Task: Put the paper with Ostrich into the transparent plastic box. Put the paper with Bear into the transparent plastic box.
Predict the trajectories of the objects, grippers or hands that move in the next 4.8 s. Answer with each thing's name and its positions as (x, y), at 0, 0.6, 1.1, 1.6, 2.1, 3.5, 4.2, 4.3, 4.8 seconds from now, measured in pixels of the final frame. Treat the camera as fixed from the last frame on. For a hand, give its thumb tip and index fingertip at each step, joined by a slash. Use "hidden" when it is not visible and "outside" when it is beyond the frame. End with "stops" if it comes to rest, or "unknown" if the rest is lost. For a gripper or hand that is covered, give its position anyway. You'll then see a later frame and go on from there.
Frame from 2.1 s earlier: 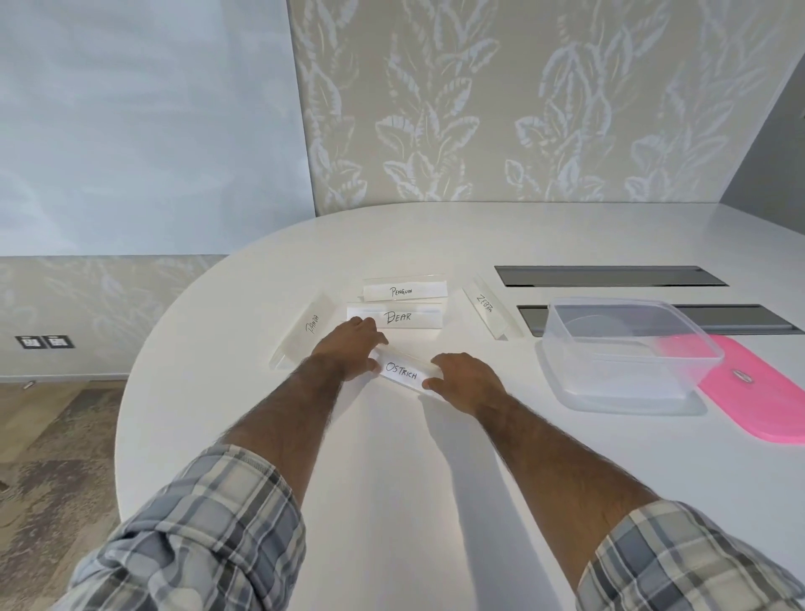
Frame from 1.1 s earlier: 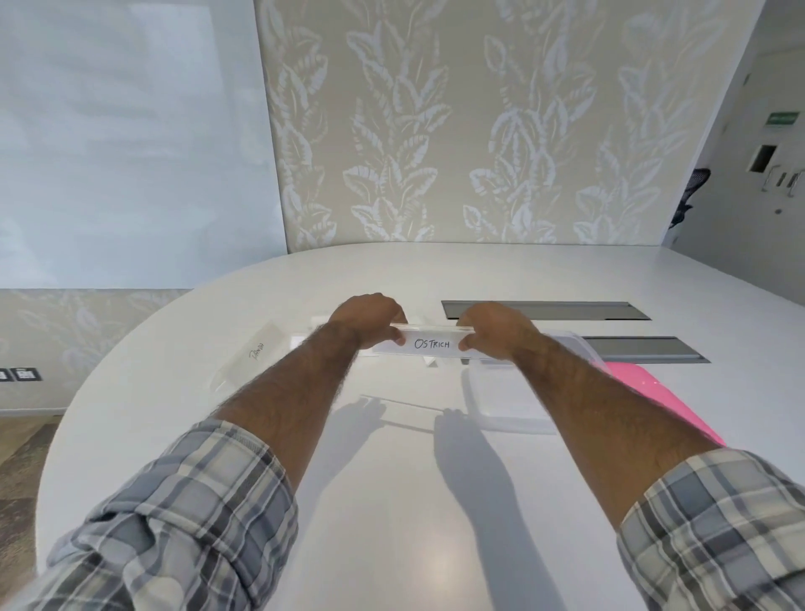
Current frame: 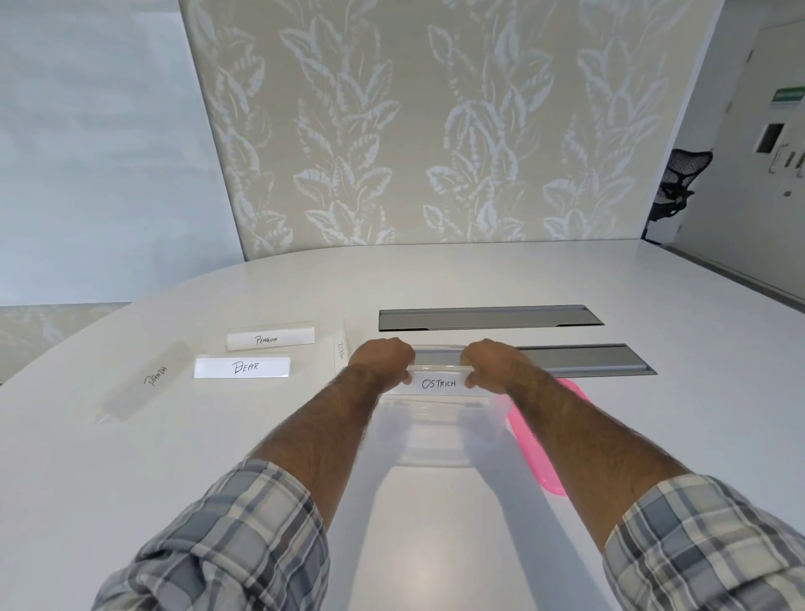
Bear paper name card: (243, 367) (243, 367) (243, 367) (243, 367) (243, 367) (240, 366) (246, 376) (245, 369) (293, 343)
left hand: (400, 377)/(402, 368) (394, 379)/(397, 375) (399, 383)/(400, 377) (360, 350)/(352, 353) (217, 377)/(201, 340) (212, 364)/(219, 341) (212, 380)/(218, 361) (212, 373)/(218, 355) (264, 348)/(267, 327)
right hand: (469, 382)/(465, 364) (468, 387)/(463, 373) (464, 386)/(461, 378) (421, 359)/(426, 355) (309, 362)/(317, 337) (256, 357)/(271, 346) (274, 373)/(278, 357) (277, 367)/(280, 351) (333, 340)/(333, 321)

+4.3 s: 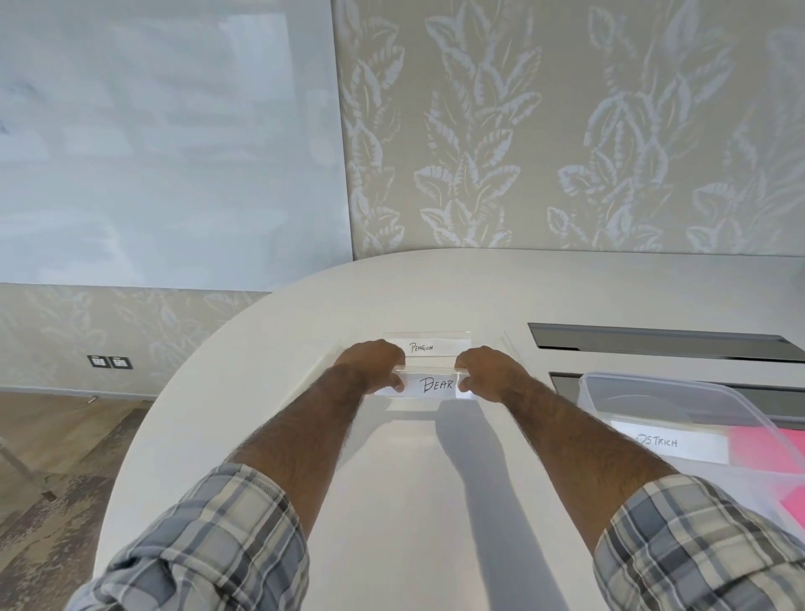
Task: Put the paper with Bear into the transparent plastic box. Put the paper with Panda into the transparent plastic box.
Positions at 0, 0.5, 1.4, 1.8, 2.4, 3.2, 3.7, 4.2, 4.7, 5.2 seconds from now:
Bear paper name card: (430, 384) (511, 364) (701, 419) (682, 430) (665, 453) (661, 470) (657, 476) stops
left hand: (399, 386)/(398, 365) (487, 370)/(480, 344) (677, 423)/(664, 392) (659, 434)/(645, 405) (638, 444)/(633, 427) (636, 467)/(625, 452) (649, 418)/(635, 419) (500, 386)/(485, 367) (338, 398)/(316, 377) (320, 390)/(305, 385)
right hand: (464, 385)/(459, 367) (563, 366)/(554, 343) (785, 433)/(763, 401) (764, 440)/(746, 414) (742, 459)/(729, 446) (733, 479)/(727, 460) (705, 440)/(717, 433) (588, 400)/(586, 385) (454, 391)/(449, 366) (384, 375)/(379, 340)

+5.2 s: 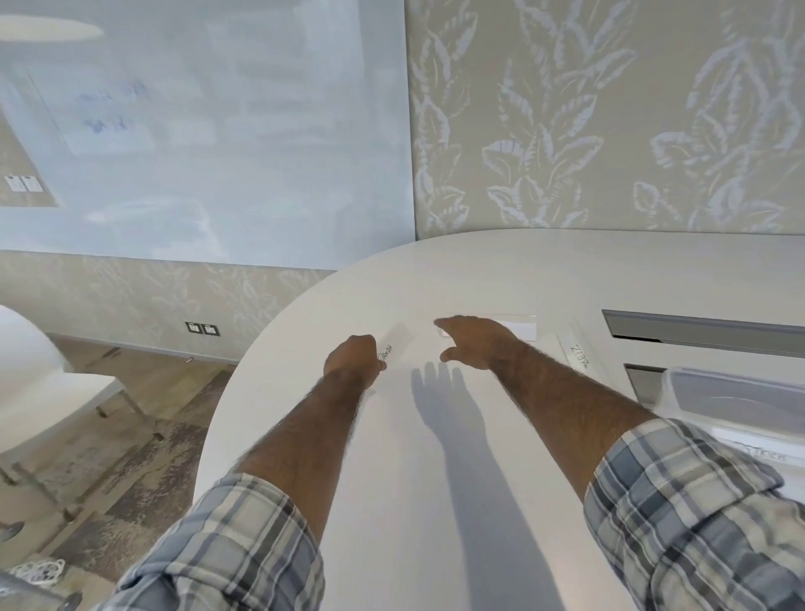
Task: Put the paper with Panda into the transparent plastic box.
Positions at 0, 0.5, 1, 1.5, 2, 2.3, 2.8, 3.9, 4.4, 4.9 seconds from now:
Panda paper name card: (387, 350) (382, 352) (382, 370) (411, 379) (542, 359) (678, 367) outside (779, 450) (787, 454) (790, 459)
left hand: (380, 364)/(366, 359) (376, 373)/(363, 359) (366, 383)/(365, 363) (389, 387)/(387, 369) (509, 368)/(502, 342) (638, 374)/(627, 342) (790, 408)/(776, 370) (716, 438)/(712, 413) (726, 432)/(717, 413) (624, 374)/(612, 354)
right hand: (443, 354)/(439, 320) (411, 340)/(394, 309) (410, 359)/(403, 344) (446, 374)/(440, 359) (587, 358)/(575, 335) (743, 374)/(728, 346) outside outside outside (739, 401)/(737, 394)

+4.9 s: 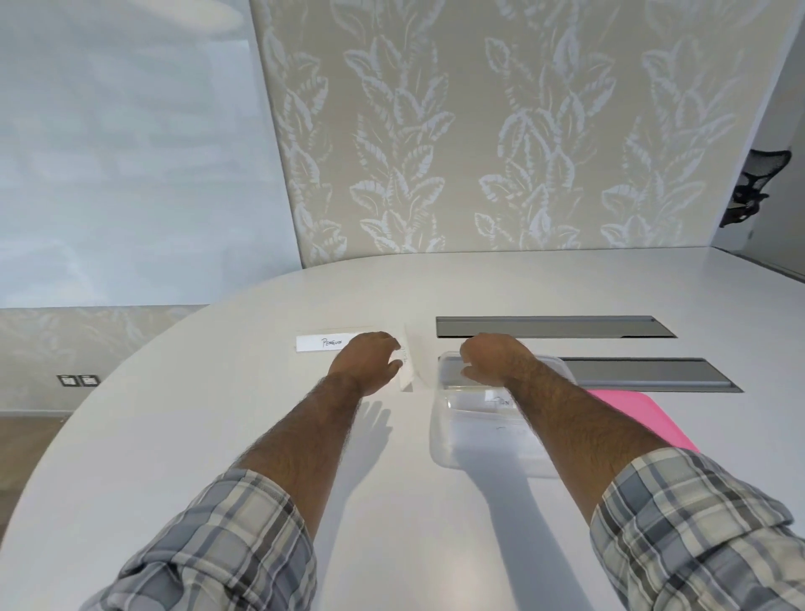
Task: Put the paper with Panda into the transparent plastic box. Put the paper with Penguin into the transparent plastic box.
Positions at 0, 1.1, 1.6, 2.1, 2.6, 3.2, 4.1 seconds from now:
Penguin paper name card: (333, 341) (333, 341) (336, 342) (334, 357) (348, 344) (463, 361) (514, 411)
left hand: (393, 358)/(392, 345) (309, 344)/(306, 318) (318, 345)/(317, 333) (314, 358)/(314, 347) (326, 347)/(325, 336) (439, 359)/(434, 345) (478, 395)/(479, 390)
right hand: (467, 367)/(472, 363) (361, 325)/(365, 306) (360, 343)/(363, 332) (363, 356)/(362, 343) (385, 341)/(382, 324) (505, 364)/(500, 342) (557, 410)/(548, 388)

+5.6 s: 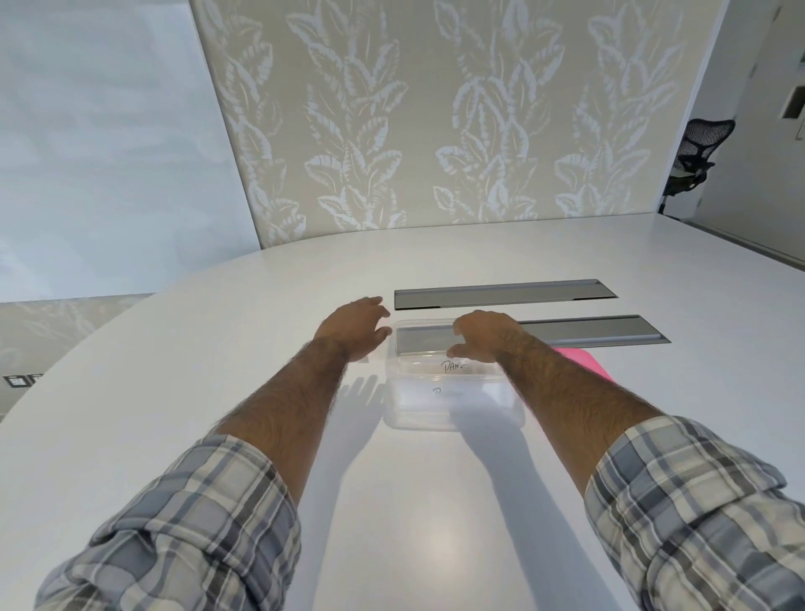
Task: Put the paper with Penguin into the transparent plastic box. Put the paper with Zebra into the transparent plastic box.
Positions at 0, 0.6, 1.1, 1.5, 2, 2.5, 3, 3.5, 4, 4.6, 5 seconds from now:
Zebra paper name card: (360, 337) (360, 337) (349, 325) (355, 325) (335, 336) (329, 356) (319, 363) (317, 327) (396, 307) (455, 329) (450, 337)
left hand: (384, 327)/(384, 313) (311, 315)/(309, 292) (312, 315)/(313, 294) (313, 326)/(316, 307) (301, 339)/(308, 304) (297, 358)/(306, 337) (281, 365)/(292, 350) (279, 335)/(288, 318) (363, 313)/(367, 292) (418, 333)/(421, 315) (412, 341)/(415, 324)
right hand: (448, 350)/(461, 335) (351, 325)/(385, 328) (343, 329)/(356, 323) (361, 330)/(362, 330) (354, 339)/(351, 334) (347, 354)/(340, 341) (343, 362)/(342, 348) (347, 325)/(345, 305) (435, 307)/(430, 292) (489, 328)/(482, 310) (482, 335)/(474, 319)

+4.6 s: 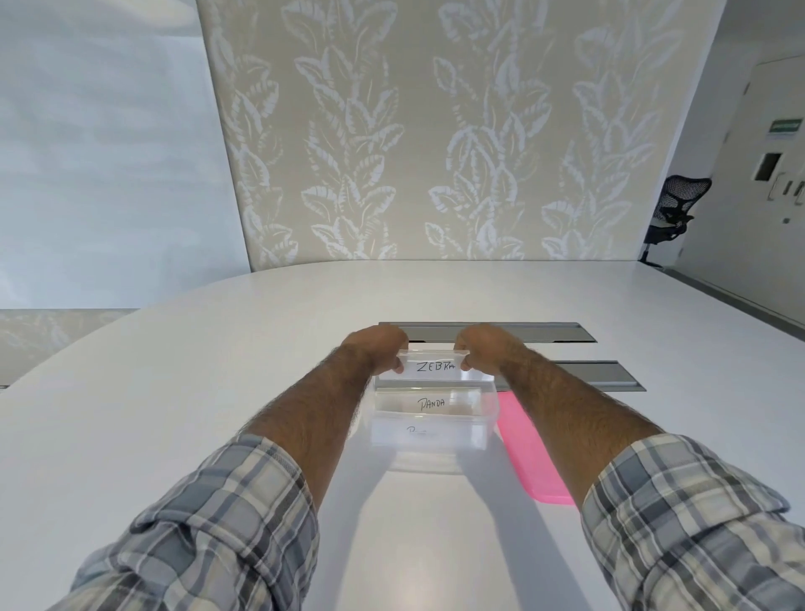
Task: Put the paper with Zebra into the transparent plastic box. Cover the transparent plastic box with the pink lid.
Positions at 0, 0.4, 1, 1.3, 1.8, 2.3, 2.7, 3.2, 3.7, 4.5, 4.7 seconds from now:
Zebra paper name card: (431, 367) (427, 375) (427, 389) (429, 398) stops
pink plastic lid: (535, 447) (535, 447) (535, 447) (535, 447) (535, 447) (535, 447) (535, 447) (535, 447) (535, 447) (565, 444) (568, 445)
left hand: (395, 369)/(399, 350) (389, 376)/(393, 359) (390, 390)/(396, 372) (391, 394)/(398, 378) (400, 381)/(404, 372) (413, 356)/(406, 334) (423, 342)/(414, 312) (498, 389)/(486, 352) (579, 441)/(553, 423) (563, 437)/(523, 432) (549, 441)/(521, 427)
right hand: (466, 368)/(460, 349) (459, 374)/(452, 357) (458, 387)/(452, 370) (461, 395)/(454, 379) (462, 381)/(459, 378) (447, 358)/(464, 331) (459, 349)/(488, 311) (539, 378)/(574, 336) (586, 406)/(610, 406) (590, 438)/(603, 433) (595, 439)/(604, 439)

